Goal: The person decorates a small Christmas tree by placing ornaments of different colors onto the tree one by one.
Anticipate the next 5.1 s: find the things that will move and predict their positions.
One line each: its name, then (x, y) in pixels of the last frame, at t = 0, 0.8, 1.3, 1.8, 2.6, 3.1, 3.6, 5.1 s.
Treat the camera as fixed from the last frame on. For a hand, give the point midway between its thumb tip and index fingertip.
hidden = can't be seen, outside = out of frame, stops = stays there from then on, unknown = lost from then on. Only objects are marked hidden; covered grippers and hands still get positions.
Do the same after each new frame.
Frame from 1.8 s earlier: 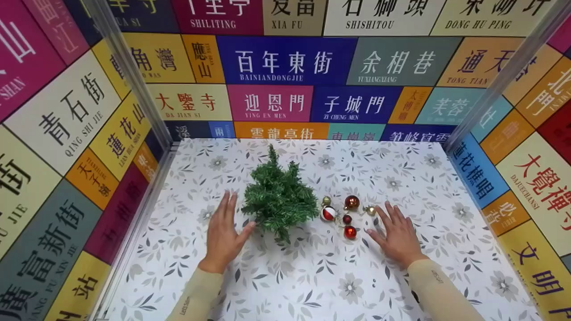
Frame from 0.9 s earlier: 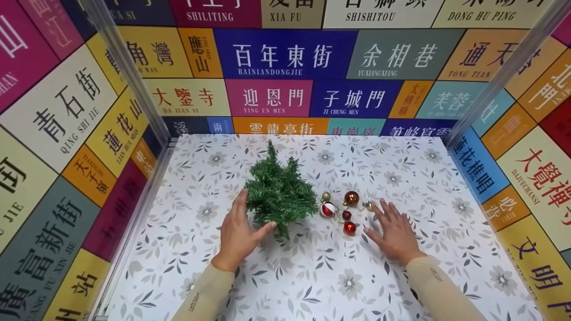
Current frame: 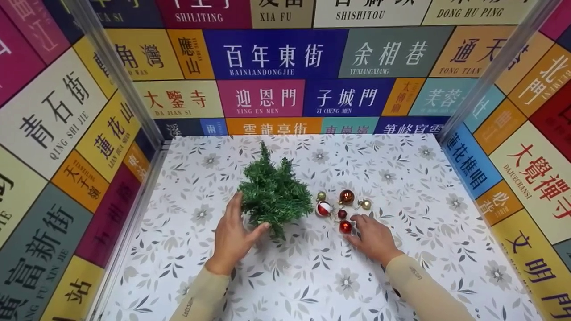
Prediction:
shiny red ball ornament: (345, 227) (346, 227) (345, 227) (350, 222) (347, 219) (331, 225) (309, 235) (287, 238)
left hand: (260, 204) (259, 204) (259, 204) (259, 204) (259, 204) (258, 204) (259, 204) (271, 217)
right hand: (353, 223) (351, 225) (349, 223) (353, 220) (351, 215) (335, 220) (314, 231) (292, 231)

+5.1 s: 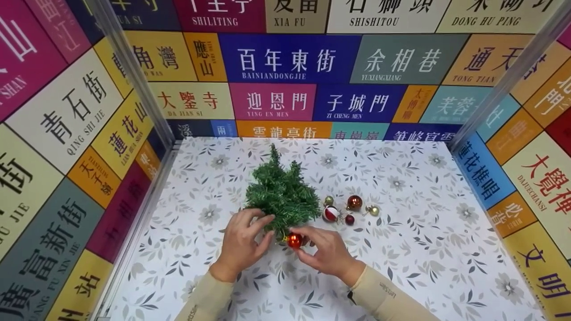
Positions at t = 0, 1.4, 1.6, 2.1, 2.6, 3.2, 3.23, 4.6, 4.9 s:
shiny red ball ornament: (294, 241) (286, 244) (284, 244) (278, 246) (278, 243) (278, 236) stops
left hand: (279, 219) (280, 232) (282, 231) (285, 231) (276, 228) (277, 218) stops
right hand: (300, 234) (295, 238) (292, 237) (286, 236) (286, 235) (288, 226) stops

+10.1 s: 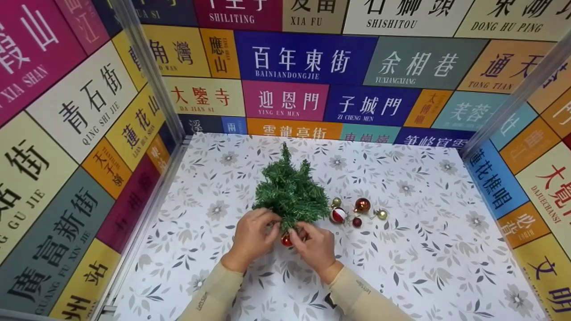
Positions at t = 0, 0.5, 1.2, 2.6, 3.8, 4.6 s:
left hand: (285, 217) (286, 215) (280, 204) (278, 205) (274, 203) (271, 201)
right hand: (298, 223) (302, 223) (325, 222) (361, 216) stops

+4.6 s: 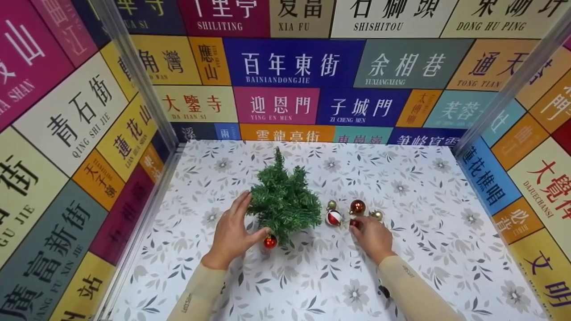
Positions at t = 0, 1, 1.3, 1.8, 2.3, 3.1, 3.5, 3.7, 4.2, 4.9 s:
small dark red ball ornament: (355, 224) (356, 220) (350, 218) (335, 222) (325, 229) (311, 235) (309, 236) (307, 236) (303, 236) (300, 240)
left hand: (265, 206) (266, 207) (266, 207) (266, 207) (267, 207) (267, 208) (268, 208) (268, 208) (274, 216) (296, 229)
right hand: (357, 219) (359, 216) (355, 214) (340, 218) (330, 224) (317, 231) (315, 231) (313, 231) (309, 231) (308, 236)

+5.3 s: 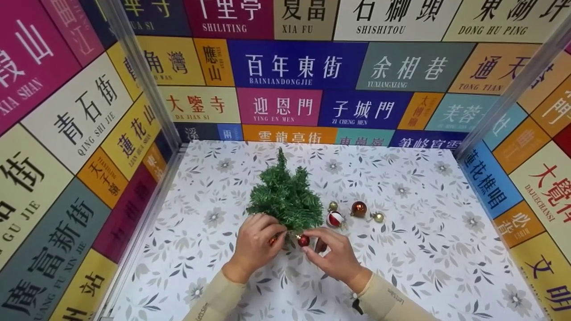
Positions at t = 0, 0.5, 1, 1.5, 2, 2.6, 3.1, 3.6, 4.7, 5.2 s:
right hand: (310, 236) (309, 236) (305, 236) (301, 234) (303, 236) (305, 235) (303, 235) (308, 225) stops

